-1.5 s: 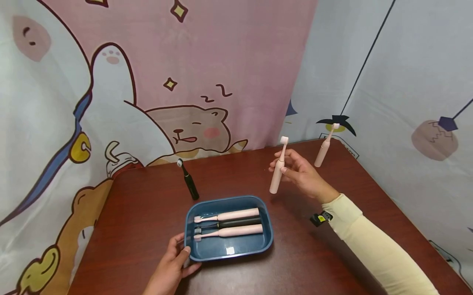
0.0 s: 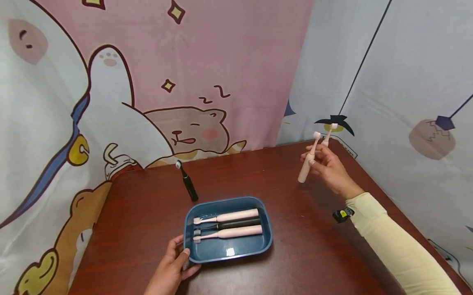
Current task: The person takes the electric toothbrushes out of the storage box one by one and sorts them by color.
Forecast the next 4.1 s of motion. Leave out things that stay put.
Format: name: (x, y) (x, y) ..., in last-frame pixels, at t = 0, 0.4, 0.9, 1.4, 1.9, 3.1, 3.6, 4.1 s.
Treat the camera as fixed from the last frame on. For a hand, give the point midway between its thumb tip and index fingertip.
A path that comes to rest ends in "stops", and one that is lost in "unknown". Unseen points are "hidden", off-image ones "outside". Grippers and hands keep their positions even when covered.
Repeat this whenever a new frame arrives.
pink electric toothbrush: (307, 162) (314, 161) (319, 159) (323, 157) (326, 156) stops
right hand: (313, 154) (321, 153) (326, 151) (330, 150) (333, 148) (335, 148) stops

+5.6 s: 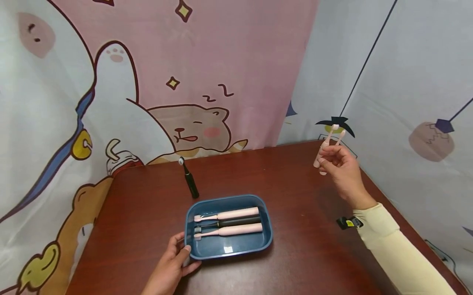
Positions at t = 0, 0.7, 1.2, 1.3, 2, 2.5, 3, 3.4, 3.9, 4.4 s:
pink electric toothbrush: (231, 230) (231, 230) (231, 230) (231, 230) (231, 230) (231, 231) (230, 233) (231, 236) (230, 240) (231, 244)
right hand: (327, 155) (281, 169) (259, 183) (256, 185) (237, 206) (232, 225) (229, 230) (231, 235) (231, 239) (228, 245)

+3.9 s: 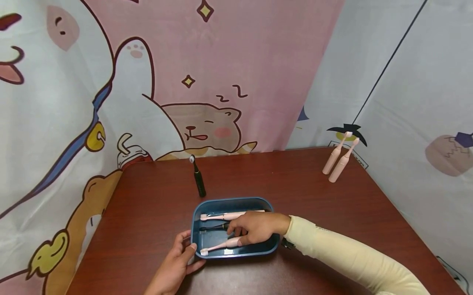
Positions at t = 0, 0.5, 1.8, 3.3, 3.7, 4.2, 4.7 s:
pink electric toothbrush: (236, 242) (236, 245) (236, 246) (235, 244) (234, 242) (234, 232) (234, 215)
right hand: (238, 241) (236, 246) (238, 249) (236, 247) (234, 245) (234, 233) (233, 213)

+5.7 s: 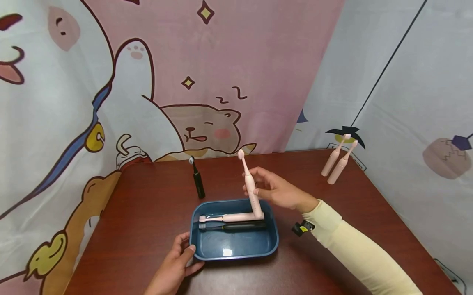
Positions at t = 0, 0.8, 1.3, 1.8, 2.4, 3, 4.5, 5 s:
pink electric toothbrush: (251, 188) (273, 175) (290, 174) (303, 177) (312, 176) (328, 175) (346, 176) (351, 175)
right hand: (253, 185) (277, 172) (294, 171) (307, 173) (317, 173) (334, 173) (353, 172) (357, 173)

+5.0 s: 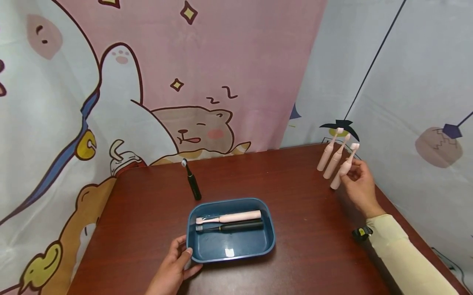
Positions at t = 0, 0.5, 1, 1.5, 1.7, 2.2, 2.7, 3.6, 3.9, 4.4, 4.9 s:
right hand: (351, 167) (352, 166) (349, 167) (351, 167) (351, 166) (359, 163) (357, 165) (273, 177) (257, 183) (240, 198) (233, 211)

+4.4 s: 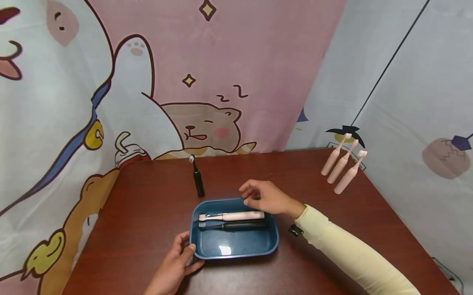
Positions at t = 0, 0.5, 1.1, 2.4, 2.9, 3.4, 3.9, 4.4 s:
black electric toothbrush: (234, 225) (234, 225) (234, 225) (233, 239) (233, 240) (233, 244) (234, 247) (233, 249)
right hand: (247, 198) (239, 210) (236, 216) (237, 235) (238, 238) (238, 243) (239, 249) (239, 251)

